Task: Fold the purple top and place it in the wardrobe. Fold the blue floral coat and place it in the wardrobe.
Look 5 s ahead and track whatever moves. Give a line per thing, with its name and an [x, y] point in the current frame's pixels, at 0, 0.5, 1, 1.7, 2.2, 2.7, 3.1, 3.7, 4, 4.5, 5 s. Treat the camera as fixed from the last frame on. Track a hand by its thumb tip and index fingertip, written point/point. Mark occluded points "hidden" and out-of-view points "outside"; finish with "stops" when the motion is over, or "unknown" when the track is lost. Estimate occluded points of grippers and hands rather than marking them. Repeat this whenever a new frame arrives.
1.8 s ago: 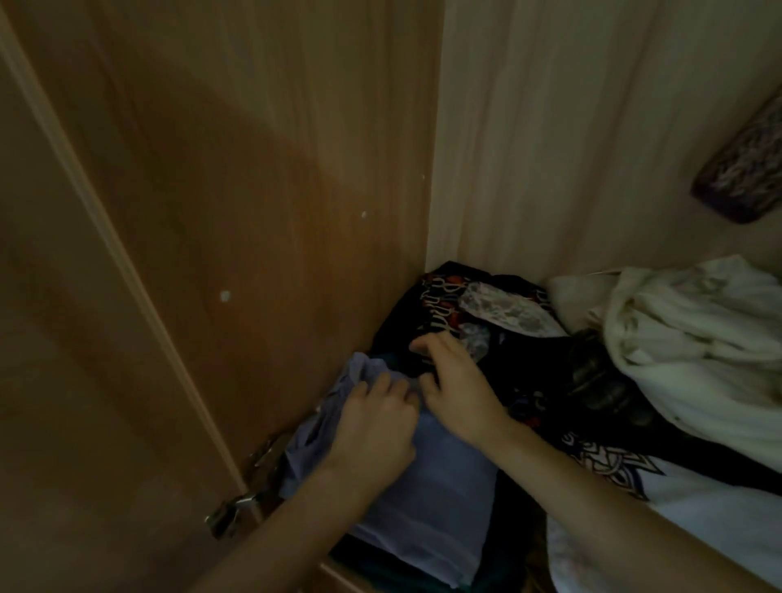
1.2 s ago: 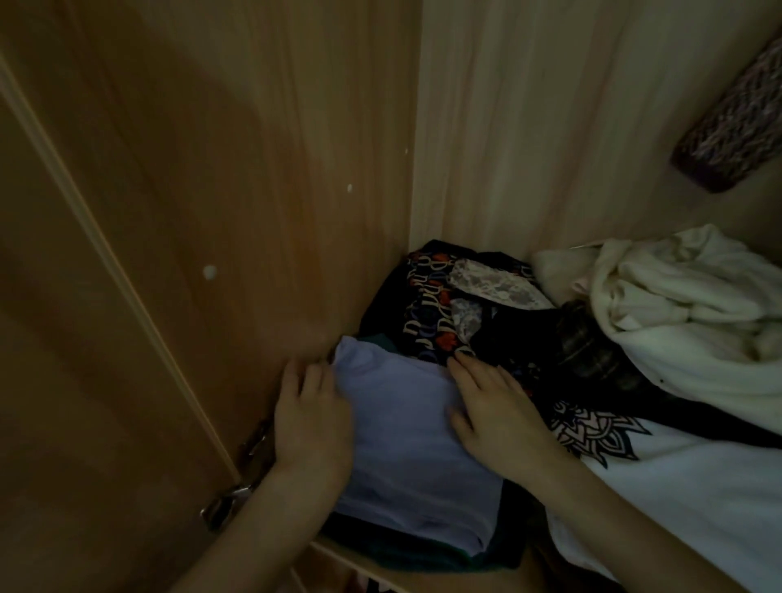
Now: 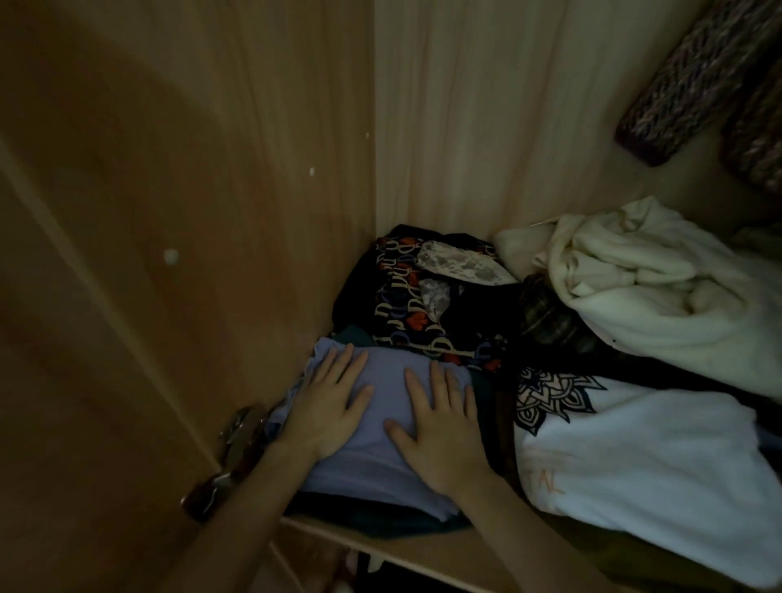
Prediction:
left hand: [374, 388]/[364, 352] [460, 439]/[460, 378] outside unknown
right hand: [388, 415]/[410, 364] [487, 446]/[515, 376] outside unknown

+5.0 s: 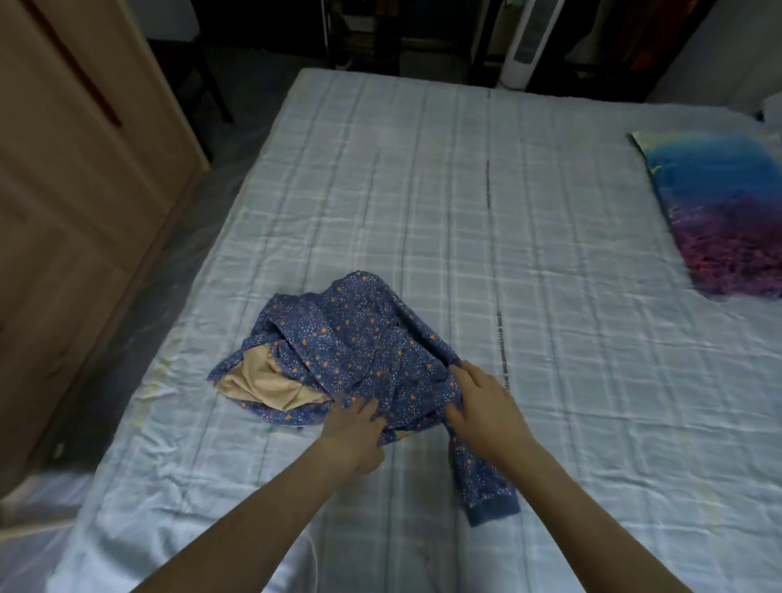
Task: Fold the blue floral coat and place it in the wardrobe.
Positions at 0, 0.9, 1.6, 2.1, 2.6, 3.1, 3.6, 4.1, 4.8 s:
blue floral coat: [357, 361] [363, 352] [441, 356] [459, 372] [456, 382] [480, 397] [458, 481] [494, 476] [543, 493]
left hand: [380, 444]/[383, 410] [385, 383]/[388, 377] [423, 302]/[448, 283] [487, 258]/[463, 308] [427, 308]/[428, 324] [393, 359]/[385, 376] [486, 332]/[508, 367] [462, 448]/[465, 430] [511, 465]/[501, 436]
right hand: [446, 400]/[452, 363] [405, 423]/[431, 398] [563, 325]/[528, 300] [696, 273]/[654, 256] [761, 248]/[707, 225] [748, 293]/[725, 271] [481, 415]/[471, 355] [605, 402]/[601, 409] [719, 466]/[715, 470]

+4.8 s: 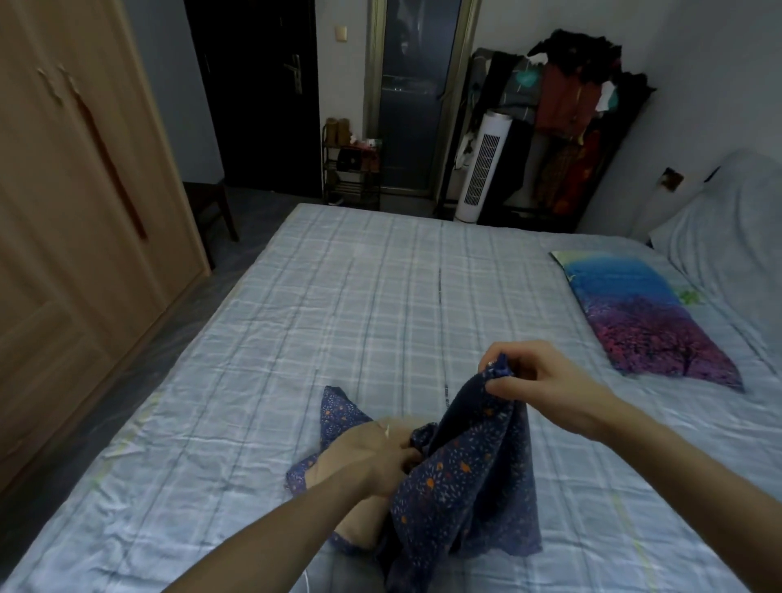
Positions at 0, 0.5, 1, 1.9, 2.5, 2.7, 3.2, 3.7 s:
blue floral coat: [440, 483] [456, 492] [462, 485] [436, 407] [441, 433] [434, 423] stops
left hand: [423, 474]/[421, 457] [440, 466]/[447, 455] [460, 401]/[465, 407] [389, 339]/[386, 343] [354, 363]/[364, 360] [340, 333]/[346, 334] [337, 389]/[349, 360] [329, 375]/[316, 391]
right hand: [486, 385]/[486, 389] [509, 399]/[517, 401] [522, 390]/[524, 393] [529, 296]/[525, 287] [549, 299]/[548, 289] [533, 305]/[532, 298] [569, 300]/[571, 296] [564, 332]/[573, 338]

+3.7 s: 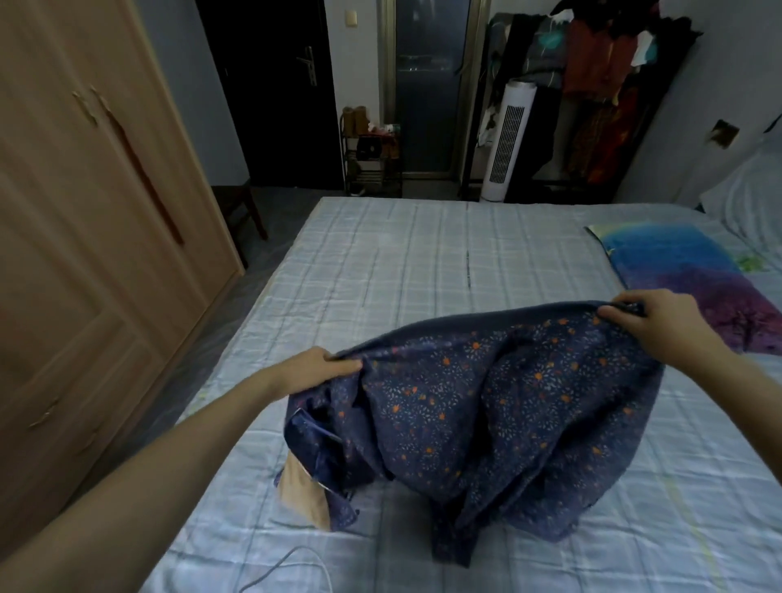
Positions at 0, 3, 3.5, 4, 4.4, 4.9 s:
blue floral coat: [470, 416] [433, 179] [411, 333] [390, 446] [385, 453] [375, 452]
right hand: [604, 314]/[614, 319] [622, 87]/[612, 86] [567, 389]/[550, 390] outside [388, 547]/[385, 505] [331, 499]/[341, 486]

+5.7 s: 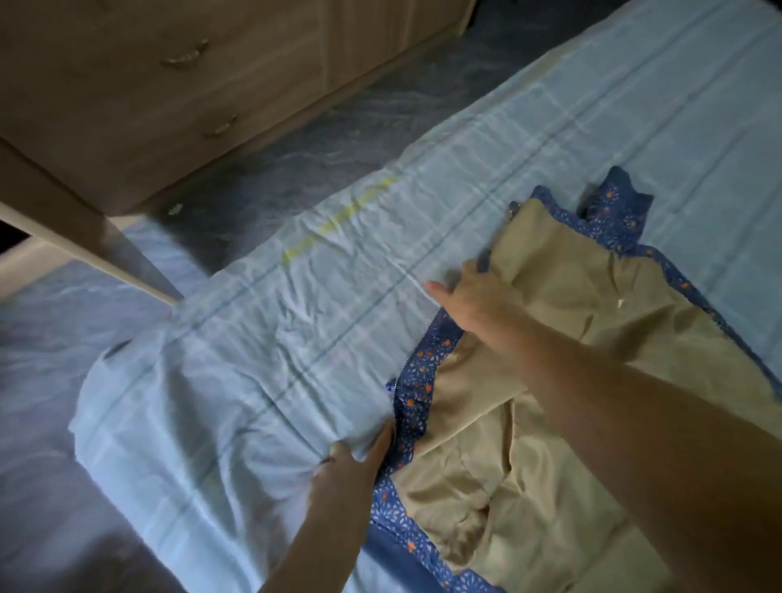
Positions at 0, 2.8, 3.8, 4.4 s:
blue floral coat: [586, 446] [631, 461] [608, 451] [626, 472]
left hand: [343, 505]/[386, 442] [484, 204]/[476, 189] [666, 281]/[670, 253] [485, 573]/[486, 518]
right hand: [437, 285]/[453, 269] [781, 418]/[780, 413] outside [557, 476]/[573, 480]

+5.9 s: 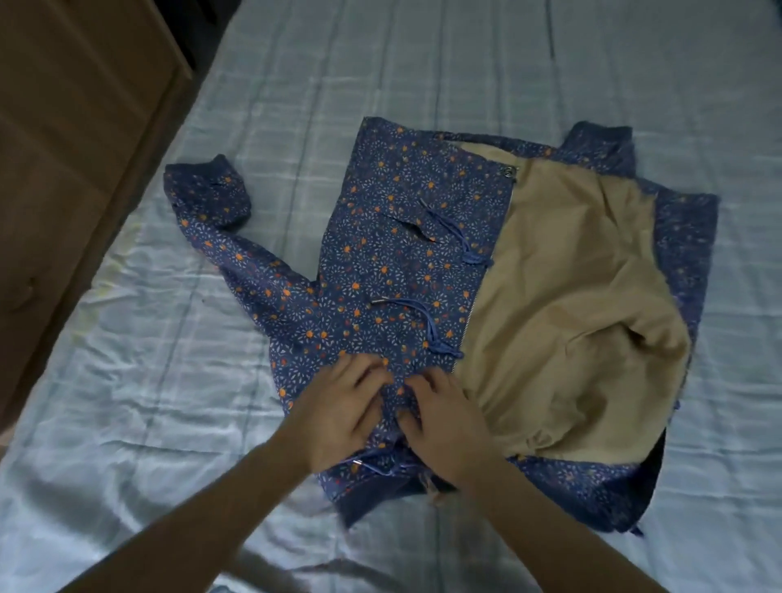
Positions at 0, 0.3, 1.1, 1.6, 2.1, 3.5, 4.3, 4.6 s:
blue floral coat: [470, 318] [473, 330] [477, 283] [477, 283] [462, 303] [465, 275] [463, 300] [469, 298]
left hand: [378, 399]/[387, 381] [408, 285]/[417, 255] [420, 179]/[406, 145] [407, 162]/[396, 135] [470, 243]/[538, 224] [519, 130]/[494, 132] [510, 419]/[510, 404] [520, 493]/[488, 447]
right hand: [403, 407]/[409, 383] [471, 290]/[471, 274] [448, 179]/[480, 156] [439, 171]/[467, 146] [621, 258]/[617, 236] [502, 252]/[502, 201] [488, 317]/[505, 268] [505, 390]/[507, 379]

